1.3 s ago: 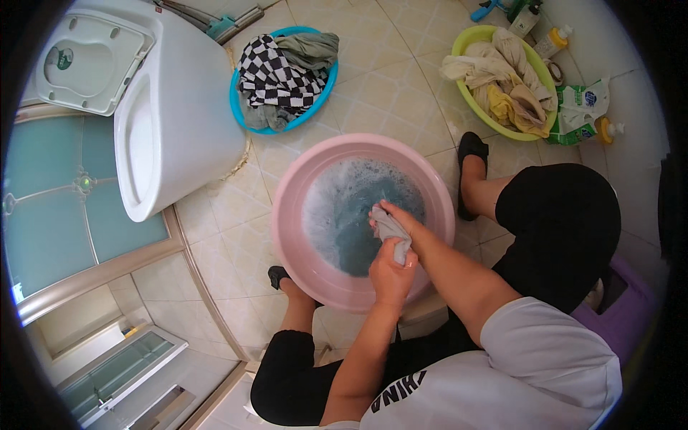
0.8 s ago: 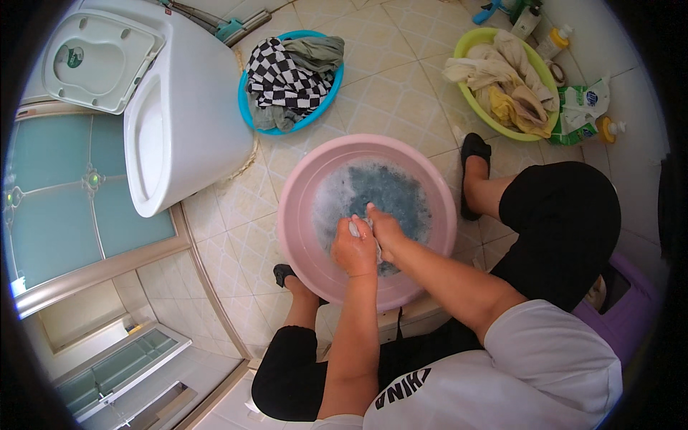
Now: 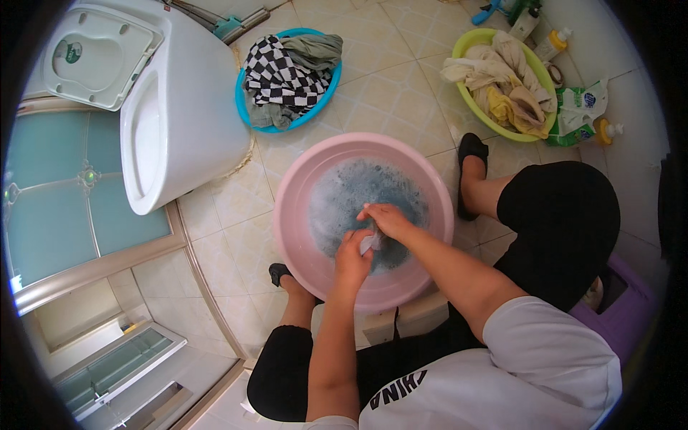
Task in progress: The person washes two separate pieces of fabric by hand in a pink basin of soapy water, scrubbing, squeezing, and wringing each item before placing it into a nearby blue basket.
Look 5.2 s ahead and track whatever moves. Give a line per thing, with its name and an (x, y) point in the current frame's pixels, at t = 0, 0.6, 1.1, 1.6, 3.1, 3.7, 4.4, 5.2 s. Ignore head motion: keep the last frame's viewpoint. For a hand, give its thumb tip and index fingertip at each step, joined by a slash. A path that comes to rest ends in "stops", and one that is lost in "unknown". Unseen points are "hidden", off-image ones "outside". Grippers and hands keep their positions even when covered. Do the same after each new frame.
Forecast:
small pale grey cloth: (370, 241) (354, 241) (331, 251) (326, 267) (308, 310) (323, 281) (333, 260) (300, 353)
left hand: (369, 251)/(368, 235) (349, 250)/(344, 229) (300, 253)/(316, 232) (315, 243)/(315, 224) (266, 290)/(268, 264) (310, 245)/(320, 244) (316, 235)/(324, 230) (246, 352)/(229, 329)
right hand: (366, 206)/(363, 216) (352, 211)/(336, 232) (325, 258)/(323, 259) (314, 283)/(318, 287) (299, 307)/(301, 320) (307, 300)/(317, 299) (325, 277)/(328, 256) (290, 332)/(306, 356)

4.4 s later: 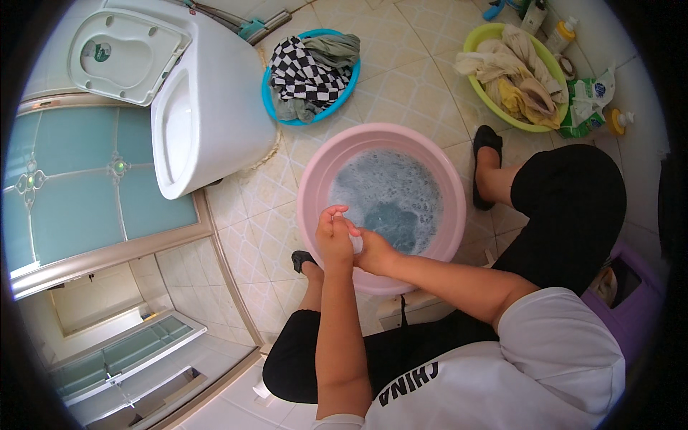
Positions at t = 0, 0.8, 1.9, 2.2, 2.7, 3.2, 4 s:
small pale grey cloth: (354, 240) (311, 305) hidden hidden hidden (323, 140) (345, 80)
left hand: (339, 214)/(347, 210) (262, 306)/(249, 276) (352, 217)/(357, 215) (363, 212)/(363, 206) (364, 208)/(364, 207) (338, 140)/(324, 136) (331, 175)/(327, 158)
right hand: (346, 256)/(350, 237) (304, 286)/(317, 312) (322, 278)/(328, 275) (322, 261)/(328, 243) (345, 248)/(348, 242) (372, 196)/(383, 188) (395, 203)/(391, 184)

